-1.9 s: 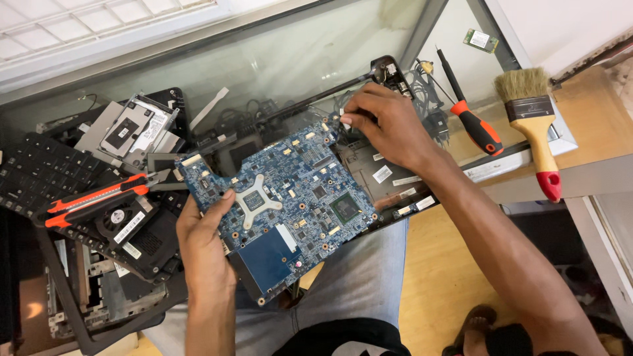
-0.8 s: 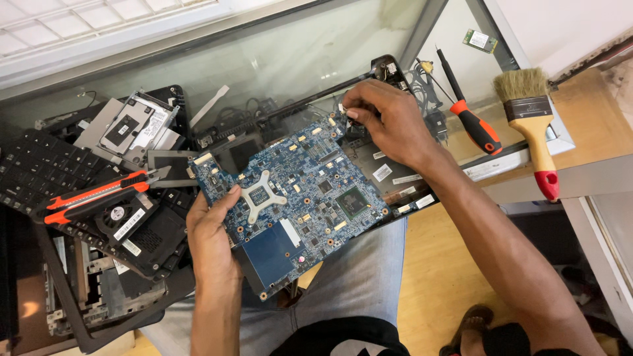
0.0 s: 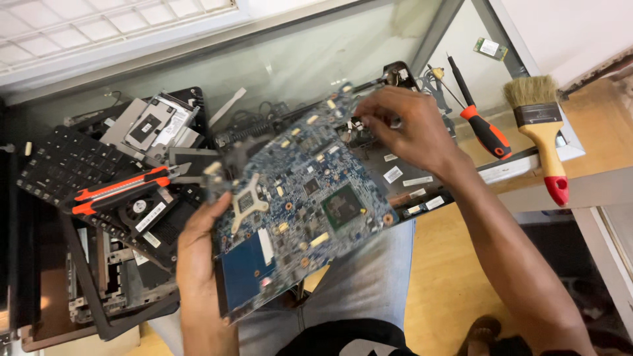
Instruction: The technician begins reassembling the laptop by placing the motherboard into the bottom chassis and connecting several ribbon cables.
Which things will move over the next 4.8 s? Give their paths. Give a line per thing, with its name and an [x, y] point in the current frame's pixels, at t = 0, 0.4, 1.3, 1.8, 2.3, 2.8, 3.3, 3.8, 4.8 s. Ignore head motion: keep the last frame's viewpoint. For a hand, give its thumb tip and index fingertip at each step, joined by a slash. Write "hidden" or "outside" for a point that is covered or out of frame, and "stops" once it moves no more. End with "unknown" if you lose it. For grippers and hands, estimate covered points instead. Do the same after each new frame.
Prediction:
blue laptop motherboard: [292, 203] [307, 198] [241, 121] [202, 131] [218, 135] [245, 139] [259, 122] [282, 129] [292, 123]
thin cable with white connector: [354, 123] hidden hidden [354, 128] [343, 136] [334, 137] [338, 134] stops
left hand: [229, 197]/[237, 183] [252, 199]/[264, 197] [232, 249]/[191, 249] [221, 178]/[188, 149] [223, 179]/[204, 162] [248, 178]/[236, 157] [244, 154]/[241, 145] [257, 170]/[256, 157] [261, 164]/[260, 144]
right hand: [367, 119]/[358, 118] [368, 113]/[366, 93] [354, 120]/[366, 87] [364, 128]/[363, 133] [345, 142]/[343, 134] [336, 142]/[337, 134] [338, 139]/[339, 134] [338, 135]/[340, 132] [344, 141]/[342, 135]

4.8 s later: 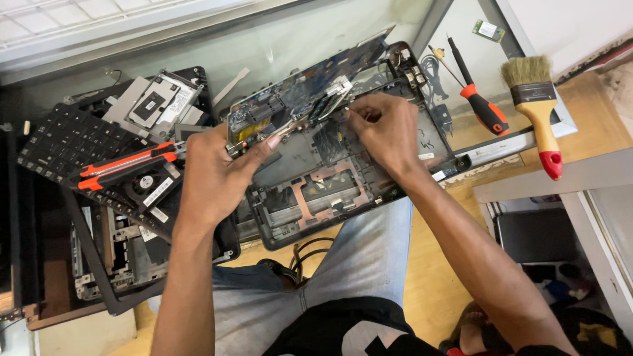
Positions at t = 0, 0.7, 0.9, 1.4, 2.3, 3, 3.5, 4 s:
blue laptop motherboard: [302, 94] [276, 79] [273, 83] [290, 85] [306, 89] [285, 83] stops
thin cable with white connector: [346, 111] [341, 102] [337, 105] [338, 104] hidden hidden [332, 106] [336, 105]
left hand: [272, 134]/[270, 115] [270, 119]/[259, 94] [273, 125]/[263, 103] [283, 131]/[279, 124] [285, 145]/[278, 127] [273, 143]/[265, 136] [271, 131]/[266, 112] [280, 132]/[270, 118]
right hand: [348, 118]/[347, 112] [345, 106]/[346, 103] [341, 108]/[343, 106] [339, 112]/[344, 111] [348, 107]/[347, 101] [338, 102]/[340, 105] stops

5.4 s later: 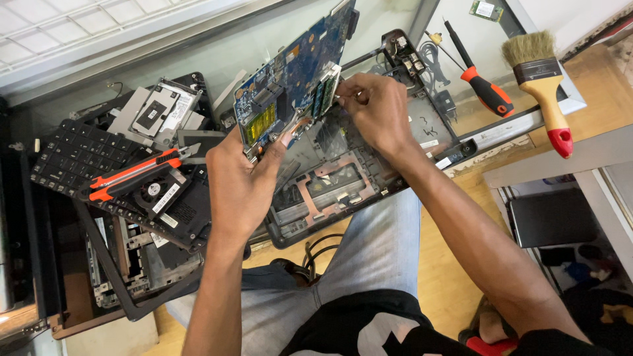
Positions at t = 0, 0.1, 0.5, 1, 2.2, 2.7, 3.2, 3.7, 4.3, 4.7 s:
blue laptop motherboard: [294, 84] [294, 85] [302, 87] [314, 90] [321, 94] [329, 100] [329, 100] [314, 90] [331, 103] [353, 119]
thin cable with white connector: [338, 97] [337, 98] [339, 97] hidden hidden hidden [356, 95] [359, 91] [375, 73] [382, 66]
left hand: [280, 131]/[277, 115] [281, 131]/[278, 114] [290, 137]/[286, 125] [301, 135]/[298, 116] [310, 139]/[297, 115] [317, 143]/[314, 120] [311, 146]/[309, 115] [300, 138]/[297, 122] [306, 149]/[299, 136] [302, 171]/[325, 131]
right hand: [339, 103]/[335, 95] [341, 105]/[335, 96] [346, 98]/[351, 85] [354, 104]/[350, 88] [352, 102]/[357, 85] [352, 100]/[360, 79] [360, 99]/[357, 88] [359, 97]/[366, 94] [376, 78]/[377, 76] [382, 75]/[382, 74]

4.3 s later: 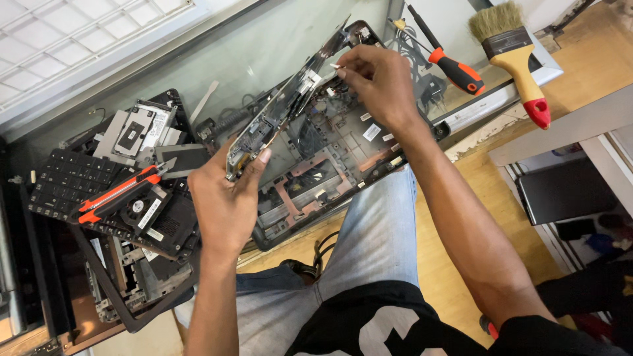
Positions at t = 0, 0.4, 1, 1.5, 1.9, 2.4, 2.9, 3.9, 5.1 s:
blue laptop motherboard: [285, 104] [308, 117] [310, 165] [302, 162] [296, 161] [290, 163] [287, 163] [290, 165] [273, 162]
black laptop bottom chassis: [321, 141] [321, 141] [321, 141] [321, 141] [321, 141] [321, 141] [321, 141] [321, 141] [306, 143]
thin cable with white connector: [335, 67] [341, 60] [360, 47] [345, 83] [339, 92] [342, 92] [347, 94] [348, 97] [353, 85]
left hand: [267, 152]/[259, 139] [268, 173]/[278, 132] [289, 195]/[312, 176] [252, 196]/[298, 164] [254, 200]/[291, 163] [253, 219]/[288, 163] [342, 204]/[284, 139] [258, 205]/[236, 190] [243, 198]/[234, 179]
right hand: [338, 72]/[337, 70] [343, 69]/[342, 68] [353, 61]/[351, 58] [350, 87]/[343, 82] [344, 97]/[340, 90] [339, 99]/[346, 102] [344, 100]/[358, 107] [346, 103]/[348, 104] [348, 86]/[341, 96]

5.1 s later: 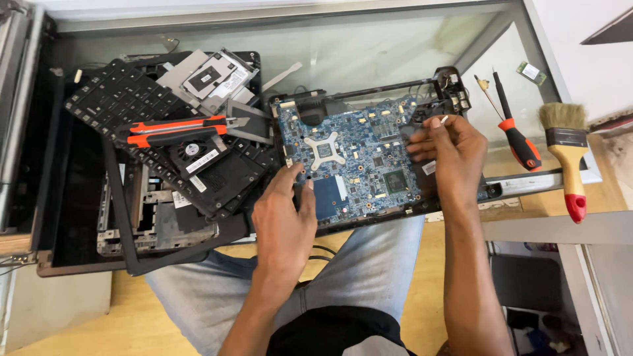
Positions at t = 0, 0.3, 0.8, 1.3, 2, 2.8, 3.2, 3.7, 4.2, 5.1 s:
thin cable with white connector: [443, 121] [453, 126] [431, 130] [399, 137] [399, 142] [401, 143] [402, 141] [401, 140] [402, 135] [405, 131]
left hand: [307, 182]/[301, 162] [305, 184]/[297, 169] [358, 155]/[345, 119] [360, 155]/[345, 123] [375, 237]/[384, 149] [370, 231]/[386, 130] [360, 226]/[396, 153] [359, 218]/[395, 161] [363, 199]/[394, 158] [361, 204]/[322, 142]
right hand: [438, 120]/[426, 126] [445, 122]/[434, 122] [423, 131]/[416, 119] [397, 139]/[402, 136] [399, 141]/[413, 136] [403, 147]/[423, 140] [409, 144]/[435, 142] [408, 144]/[432, 142] [406, 138]/[430, 139] [409, 136]/[439, 135]

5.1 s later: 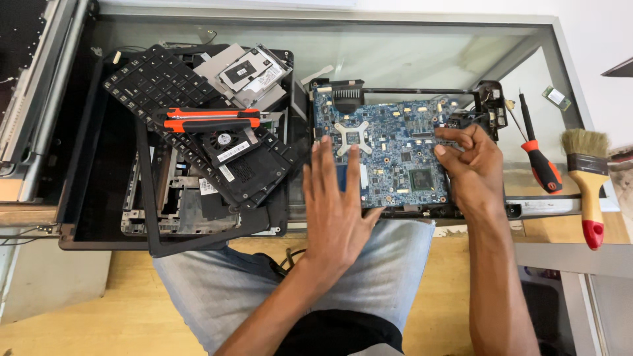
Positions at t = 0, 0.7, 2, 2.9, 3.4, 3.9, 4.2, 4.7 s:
left hand: [383, 208]/[354, 143] [377, 204]/[346, 149] [365, 203]/[352, 177] [363, 203]/[356, 182] [350, 200]/[349, 174] [349, 195]/[346, 177] [354, 192]/[352, 177] [325, 202]/[319, 155]
right hand: [436, 146]/[467, 148] [437, 146]/[469, 149] [434, 148]/[448, 135] [442, 145]/[454, 135] [431, 147]/[443, 138] [431, 149]/[442, 138] stops

